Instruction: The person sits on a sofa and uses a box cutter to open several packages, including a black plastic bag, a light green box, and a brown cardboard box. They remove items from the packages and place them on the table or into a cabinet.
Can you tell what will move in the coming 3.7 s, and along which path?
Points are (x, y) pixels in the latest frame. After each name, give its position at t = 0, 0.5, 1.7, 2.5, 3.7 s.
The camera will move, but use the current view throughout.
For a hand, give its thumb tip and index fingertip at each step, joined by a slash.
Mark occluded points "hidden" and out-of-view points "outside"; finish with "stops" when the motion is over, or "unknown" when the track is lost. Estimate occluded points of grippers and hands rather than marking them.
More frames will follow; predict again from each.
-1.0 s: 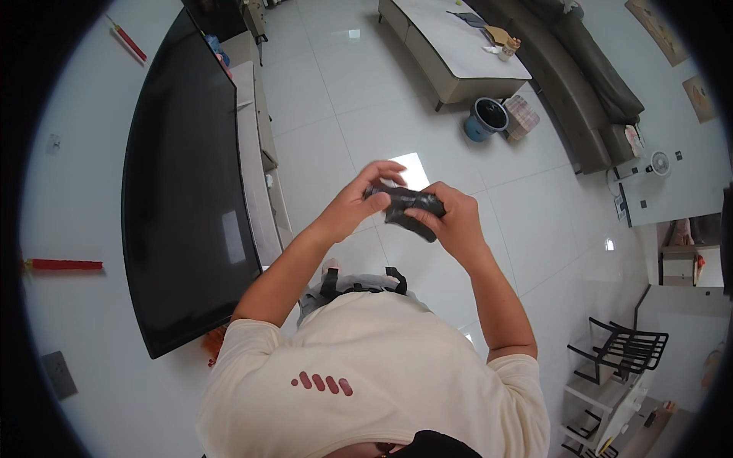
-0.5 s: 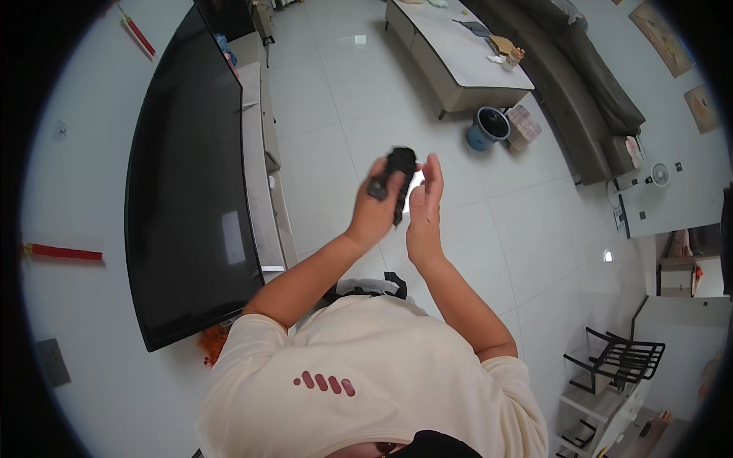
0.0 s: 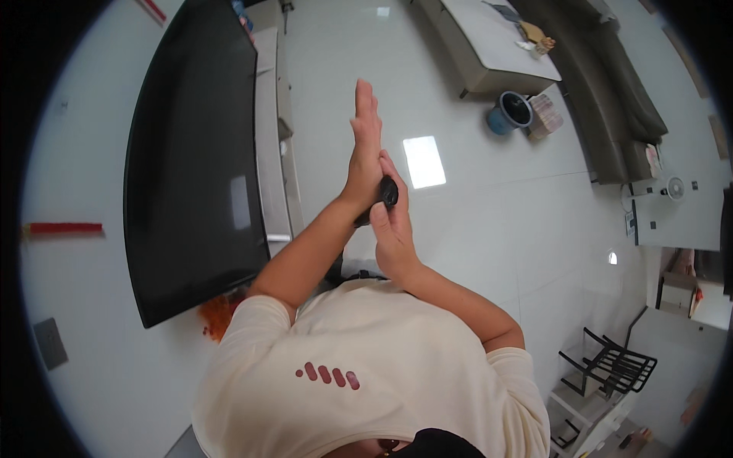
roll of black trash bags: (386, 195) (389, 200) (281, 208) (306, 148) hidden
left hand: (361, 120)/(370, 87) (382, 202)/(378, 172) (307, 219)/(304, 218) (370, 167)/(369, 156) (651, 206)/(656, 205)
right hand: (379, 202)/(385, 156) (403, 161)/(394, 166) (291, 204)/(288, 201) (346, 219)/(353, 198) (654, 212)/(660, 211)

